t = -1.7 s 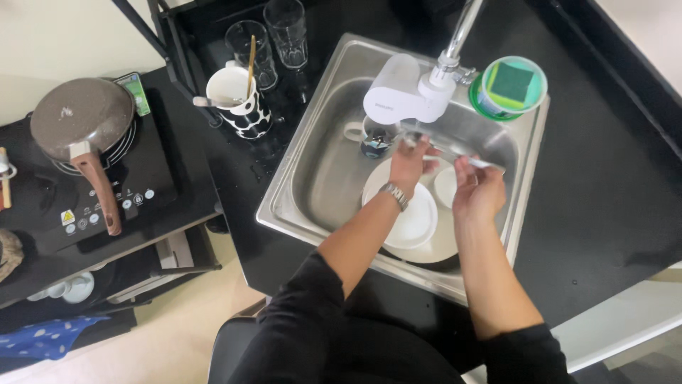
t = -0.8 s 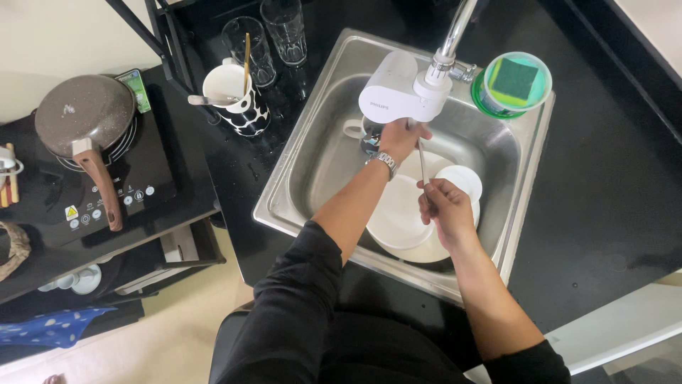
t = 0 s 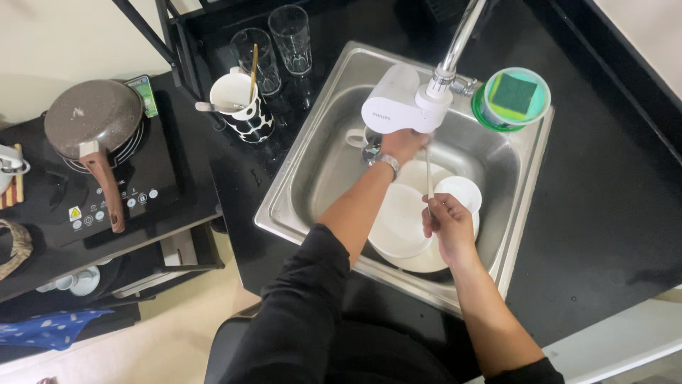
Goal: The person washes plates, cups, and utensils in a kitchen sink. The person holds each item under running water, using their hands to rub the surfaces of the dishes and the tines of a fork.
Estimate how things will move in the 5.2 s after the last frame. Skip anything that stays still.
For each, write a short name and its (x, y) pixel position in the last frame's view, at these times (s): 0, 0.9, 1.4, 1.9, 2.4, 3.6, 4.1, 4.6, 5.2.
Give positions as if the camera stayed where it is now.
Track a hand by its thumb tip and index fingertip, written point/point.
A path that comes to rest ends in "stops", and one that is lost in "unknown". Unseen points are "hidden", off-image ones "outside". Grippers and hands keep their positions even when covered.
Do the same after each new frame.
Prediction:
slim metal spoon: (428, 174) (442, 167) (387, 147) (392, 145) (382, 157) (385, 160) (387, 160) (435, 148) (421, 176)
left hand: (437, 136)/(431, 141) (419, 142)/(415, 139) (376, 159)/(374, 158) (368, 166)/(366, 165) (365, 174)/(365, 173) (364, 185)/(364, 184) (367, 186)/(367, 184) (406, 127)/(402, 129) (419, 131)/(416, 136)
right hand: (434, 207)/(426, 205) (467, 190)/(464, 190) (390, 139)/(392, 143) (420, 125)/(419, 128) (386, 142)/(388, 147) (403, 127)/(401, 133) (398, 128)/(407, 145) (461, 154)/(459, 158) (423, 204)/(417, 197)

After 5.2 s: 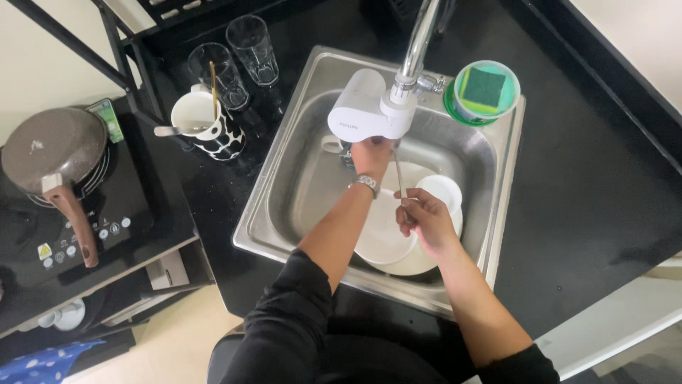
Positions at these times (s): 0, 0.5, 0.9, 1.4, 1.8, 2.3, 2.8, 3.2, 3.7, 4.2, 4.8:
slim metal spoon: (400, 178) (405, 176) (403, 175) (405, 172) (403, 173) (405, 171) (410, 169) (410, 168) (415, 161) (358, 151) (348, 161)
left hand: (394, 133)/(391, 137) (405, 135)/(408, 147) (402, 128)/(408, 135) (393, 129)/(394, 130) (407, 141)/(403, 147) (408, 134)/(399, 134) (397, 131)/(403, 146) (408, 132)/(411, 149) (385, 143)/(377, 137) (345, 158)/(336, 156) (331, 177)/(322, 175)
right hand: (404, 206)/(397, 199) (412, 202)/(404, 196) (413, 202)/(401, 201) (409, 198)/(408, 200) (406, 194)/(405, 196) (420, 195)/(408, 203) (428, 194)/(417, 202) (427, 192)/(416, 198) (442, 171)/(441, 172) (374, 130)/(376, 135) (370, 135)/(374, 140)

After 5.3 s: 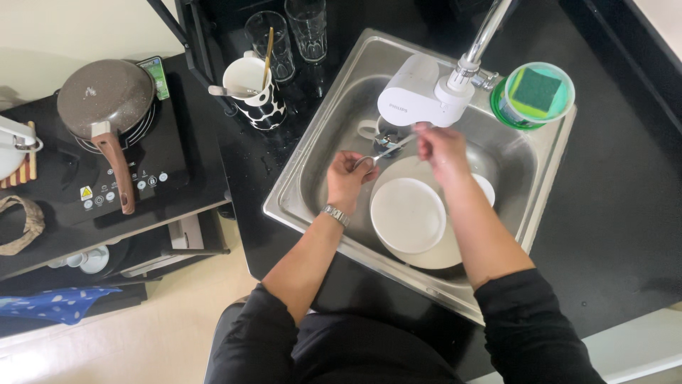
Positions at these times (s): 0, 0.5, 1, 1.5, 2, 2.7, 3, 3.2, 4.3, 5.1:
slim metal spoon: (392, 148) (469, 131) (486, 132) (433, 155) (407, 148) (390, 133) (321, 56) (283, 50) (261, 82) (261, 82)
left hand: (374, 161)/(365, 158) (440, 128)/(435, 124) (448, 121)/(450, 129) (411, 172)/(411, 175) (379, 180)/(381, 174) (374, 181)/(378, 177) (372, 182)/(379, 181) (372, 182)/(379, 179) (377, 184)/(383, 181) (376, 188)/(383, 184)
right hand: (414, 125)/(418, 134) (526, 118)/(519, 125) (547, 126)/(535, 132) (470, 127)/(464, 128) (430, 123)/(433, 122) (391, 134)/(383, 135) (336, 54)/(331, 49) (284, 43)/(279, 37) (351, 139)/(348, 137) (414, 122)/(419, 123)

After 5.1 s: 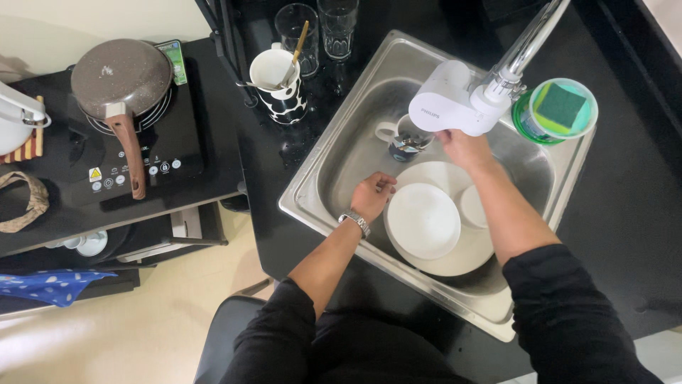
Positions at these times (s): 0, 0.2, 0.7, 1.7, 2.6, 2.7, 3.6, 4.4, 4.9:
large metal spoon: hidden hidden (471, 137) (474, 180) (465, 179) stops
left hand: (392, 189)/(400, 185) (392, 188)/(400, 185) (392, 179)/(400, 174) (493, 127)/(471, 138) (481, 147)/(461, 160) (479, 147)/(462, 161) (479, 144)/(466, 144) (488, 154)/(471, 148) (477, 126)/(471, 138)
right hand: (437, 125)/(441, 127) (441, 131)/(454, 121) (506, 139)/(501, 132) (480, 211)/(470, 207) (470, 207)/(463, 206) (472, 205)/(464, 204) (471, 204)/(462, 199) (469, 206)/(460, 200) (478, 203)/(458, 202)

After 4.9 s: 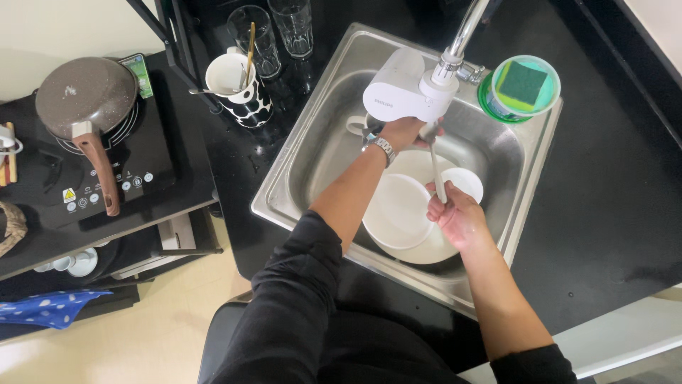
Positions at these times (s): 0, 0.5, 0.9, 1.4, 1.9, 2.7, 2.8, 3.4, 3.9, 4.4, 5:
large metal spoon: (435, 164) (431, 161) (429, 158) (429, 162) (431, 163) (442, 164) (442, 159) (390, 137) (389, 139) (394, 136) (457, 133)
left hand: (437, 113)/(436, 126) (431, 114)/(426, 128) (420, 118)/(419, 118) (440, 112)/(437, 129) (445, 111)/(439, 128) (437, 126)/(427, 126) (424, 127)/(417, 124) (359, 154)/(355, 148) (365, 158)/(360, 152) (364, 154)/(361, 149) (436, 112)/(435, 123)
right hand: (450, 190)/(430, 191) (440, 189)/(439, 189) (435, 181)/(434, 180) (434, 189)/(431, 185) (437, 191)/(435, 185) (459, 191)/(458, 190) (466, 182)/(463, 183) (425, 110)/(424, 114) (400, 125)/(404, 131) (419, 117)/(419, 122) (482, 134)/(481, 137)

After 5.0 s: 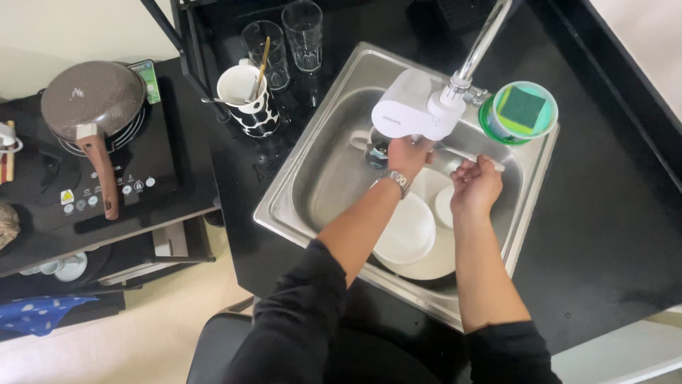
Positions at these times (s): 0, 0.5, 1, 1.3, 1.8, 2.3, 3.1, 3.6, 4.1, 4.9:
large metal spoon: (460, 154) (475, 167) (464, 168) (464, 169) (461, 169) (426, 162) (402, 156) (466, 152) (440, 182) (252, 91)
left hand: (442, 133)/(440, 144) (439, 132)/(447, 137) (450, 146)/(443, 143) (438, 138)/(439, 151) (442, 146)/(438, 152) (400, 168)/(399, 161) (382, 177)/(380, 165) (436, 146)/(431, 140) (382, 183)/(384, 182) (358, 207)/(366, 209)
right hand: (484, 156)/(483, 159) (506, 176)/(503, 177) (487, 181)/(489, 179) (486, 185)/(486, 182) (485, 180)/(482, 178) (458, 149)/(452, 151) (411, 138)/(413, 142) (498, 147)/(492, 155) (468, 186)/(467, 186) (249, 93)/(241, 88)

